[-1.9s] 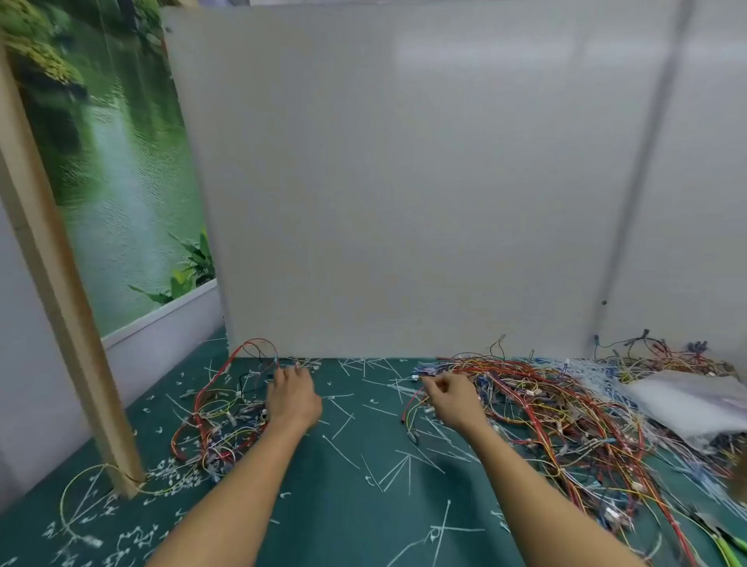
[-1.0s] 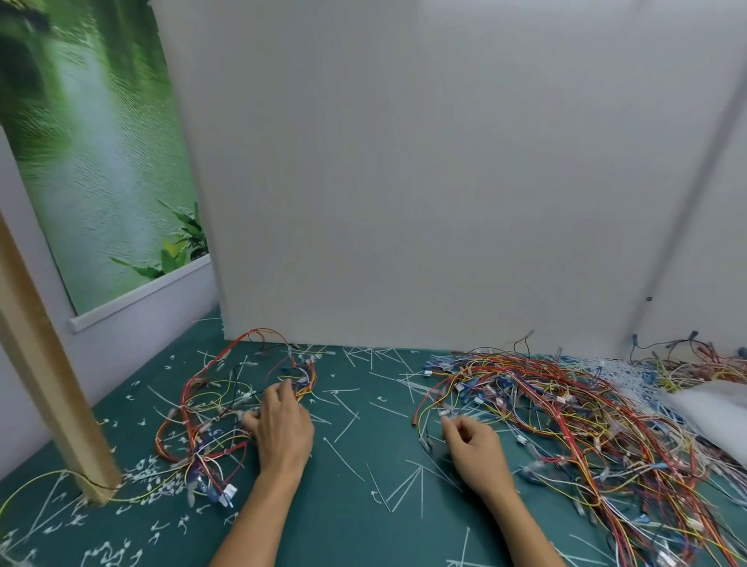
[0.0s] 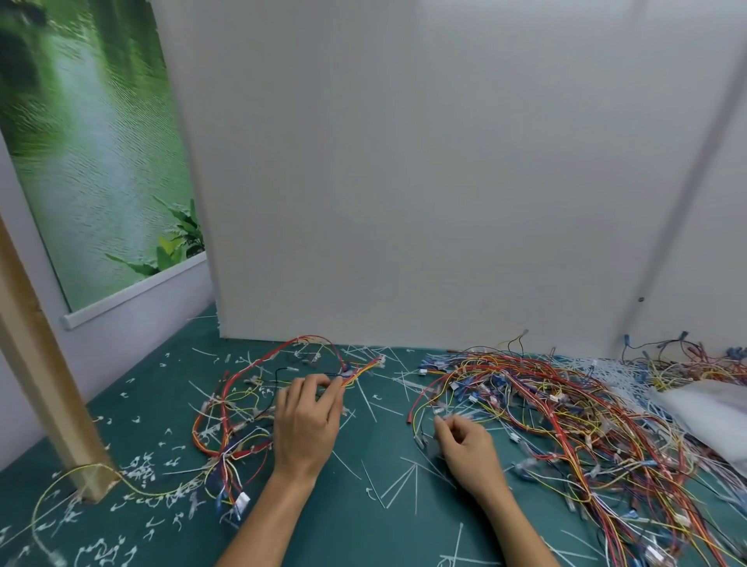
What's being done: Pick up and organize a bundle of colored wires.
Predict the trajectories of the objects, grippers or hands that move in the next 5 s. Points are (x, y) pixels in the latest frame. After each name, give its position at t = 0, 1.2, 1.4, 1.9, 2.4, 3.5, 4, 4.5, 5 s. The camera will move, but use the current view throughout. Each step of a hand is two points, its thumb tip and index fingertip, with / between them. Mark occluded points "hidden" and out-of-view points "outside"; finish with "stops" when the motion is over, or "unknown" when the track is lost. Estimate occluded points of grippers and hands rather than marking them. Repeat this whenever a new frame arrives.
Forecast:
red and yellow wire harness with white zip ties: (271, 427) (384, 428) (387, 403) (439, 341) (496, 336) (471, 366) (492, 411) (470, 409) (489, 420)
red wire harness with long yellow lead: (225, 435) (268, 423) (252, 422) (255, 402) (206, 391) (264, 416) stops
left hand: (339, 391)/(337, 380) (324, 399)/(306, 398) (308, 403)/(281, 404) (265, 405)/(252, 411) (198, 378)/(207, 385) (370, 332)/(391, 305) (402, 334)/(392, 293) (401, 341)/(406, 333) (375, 325)/(379, 311)
right hand: (436, 420)/(445, 448) (405, 417)/(440, 367) (422, 394)/(454, 353) (526, 320)/(560, 300) (558, 327)/(575, 313) (527, 320)/(518, 305) unknown

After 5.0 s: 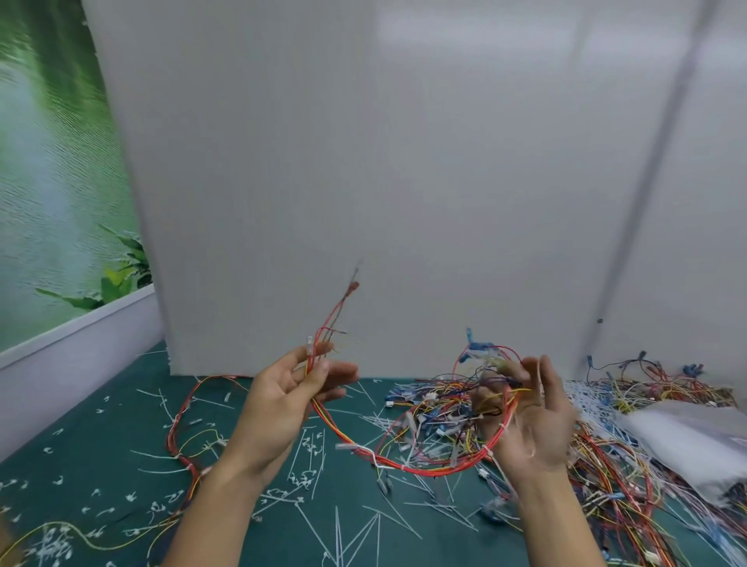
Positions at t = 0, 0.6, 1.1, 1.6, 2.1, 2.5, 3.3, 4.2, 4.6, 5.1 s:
red and yellow wire harness with white zip ties: (444, 471) (383, 503) (390, 495) (403, 467) (401, 482) (409, 465) (429, 424) (444, 397) (426, 389) (389, 370)
left hand: (325, 364)/(331, 347) (336, 367)/(360, 364) (362, 376)/(373, 389) (355, 374)/(366, 377) (374, 366)/(385, 396) (388, 396)/(395, 401) (381, 434)/(383, 452) (390, 410)/(402, 394) (364, 383)/(381, 388) (344, 353)/(356, 369)
right hand: (534, 355)/(527, 365) (372, 407)/(366, 398) (390, 385)/(384, 399) (413, 376)/(401, 382) (413, 372)/(405, 390) (424, 365)/(415, 382) (458, 358)/(455, 372) (503, 357)/(489, 364) (462, 361)/(448, 360) (436, 388)/(424, 394)

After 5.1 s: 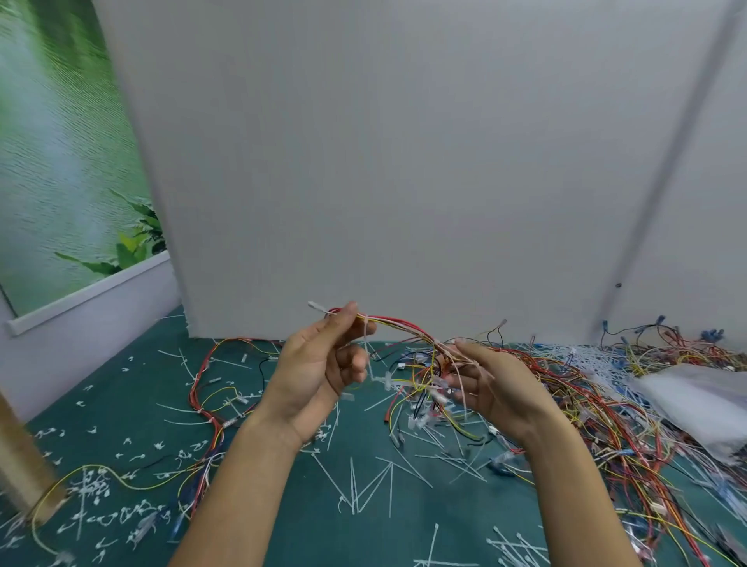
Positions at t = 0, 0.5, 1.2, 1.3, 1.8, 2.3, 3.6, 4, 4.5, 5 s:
red and yellow wire harness with white zip ties: (403, 327) (391, 315) (392, 299) (392, 299) (391, 298) (389, 302) (393, 330) (388, 328) (368, 321) (363, 339)
left hand: (358, 308)/(370, 324) (320, 292)/(329, 310) (291, 283)/(352, 295) (296, 284)/(351, 297) (333, 307)/(351, 296) (336, 302)/(346, 310) (363, 339)/(361, 336) (352, 333)/(348, 327) (351, 327)/(365, 311) (369, 343)/(376, 335)
right hand: (449, 347)/(437, 352) (449, 348)/(444, 343) (472, 323)/(464, 332) (473, 323)/(464, 333) (478, 321)/(470, 328) (474, 320)/(467, 330) (482, 326)/(482, 331) (482, 324)/(480, 330) (468, 345)/(489, 329) (382, 343)/(376, 342)

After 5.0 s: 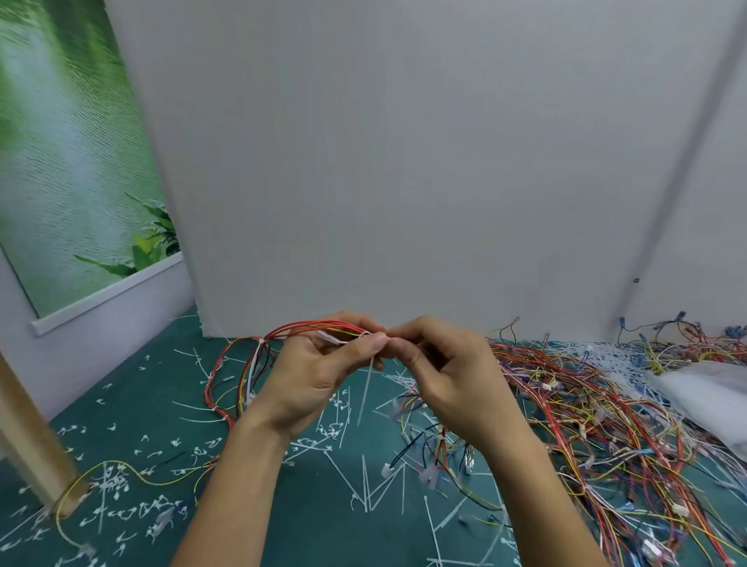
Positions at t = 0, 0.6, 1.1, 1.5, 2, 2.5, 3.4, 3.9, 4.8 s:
red and yellow wire harness with white zip ties: (373, 337) (386, 338) (391, 323) (377, 334) (378, 341) (384, 333) (389, 332) (373, 321) (373, 310)
left hand: (379, 341)/(386, 333) (383, 337)/(387, 336) (384, 339)/(391, 316) (389, 332)/(382, 335) (397, 338)/(394, 349) (396, 330)/(402, 333) (395, 332)/(399, 330) (351, 306)/(350, 297) (337, 313)/(339, 294)
right hand: (393, 341)/(387, 340) (404, 343)/(403, 355) (413, 329)/(419, 316) (392, 341)/(392, 333) (407, 323)/(407, 339) (416, 317)/(413, 328) (418, 333)/(418, 333) (417, 362)/(411, 360) (429, 328)/(417, 327)

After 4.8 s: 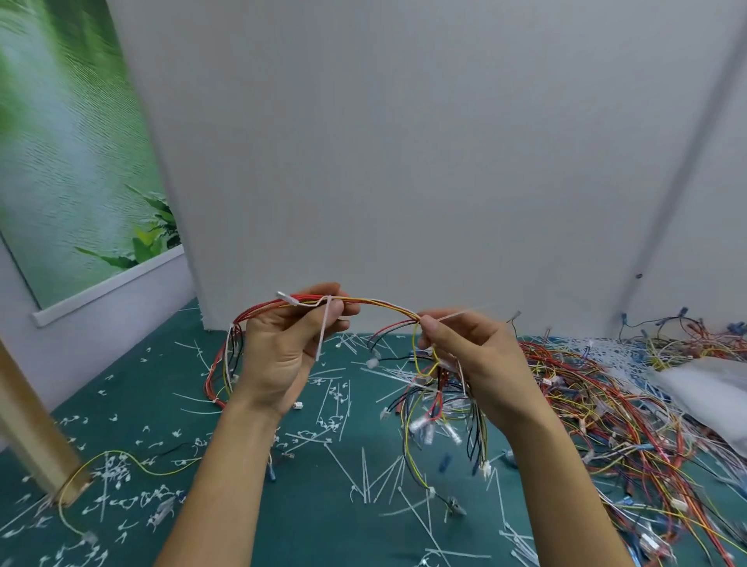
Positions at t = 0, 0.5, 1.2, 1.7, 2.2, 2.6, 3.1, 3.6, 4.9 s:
red and yellow wire harness with white zip ties: (373, 303) (374, 293) (385, 327) (384, 327) (390, 334) (367, 302) (374, 292) (362, 305) (362, 307)
left hand: (337, 305)/(339, 287) (315, 289)/(328, 273) (400, 327)/(404, 335) (400, 329)/(401, 337) (406, 336)/(407, 344) (348, 295)/(359, 291) (351, 303)/(365, 297) (393, 333)/(396, 338) (379, 330)/(379, 340)
right hand: (429, 321)/(417, 320) (436, 319)/(418, 319) (405, 323)/(406, 329) (412, 322)/(413, 328) (417, 325)/(418, 329) (427, 325)/(415, 310) (457, 310)/(439, 315) (440, 321)/(436, 300) (442, 314)/(426, 340)

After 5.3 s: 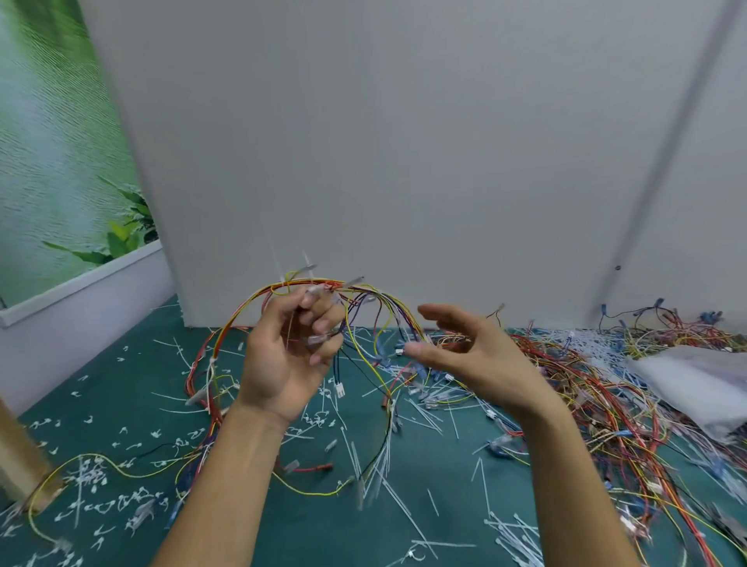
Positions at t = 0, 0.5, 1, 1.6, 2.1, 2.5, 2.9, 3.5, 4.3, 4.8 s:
red and yellow wire harness with white zip ties: (327, 286) (330, 289) (326, 289) (301, 320) (316, 318) (305, 328) (317, 328) (315, 334) (309, 396) (320, 428)
left hand: (313, 293)/(305, 310) (308, 279)/(306, 293) (316, 276)/(320, 296) (368, 318)/(378, 325) (388, 332)/(391, 342) (380, 330)/(378, 354) (398, 343)/(403, 338) (382, 341)/(374, 365) (379, 420)/(377, 437) (378, 440)/(379, 450)
right hand: (409, 347)/(415, 309) (416, 314)/(409, 318) (337, 414)/(350, 411) (386, 350)/(386, 343) (402, 331)/(396, 349) (383, 353)/(383, 347) (404, 328)/(407, 345) (414, 318)/(414, 339) (415, 370)/(424, 390) (682, 463)/(686, 450)

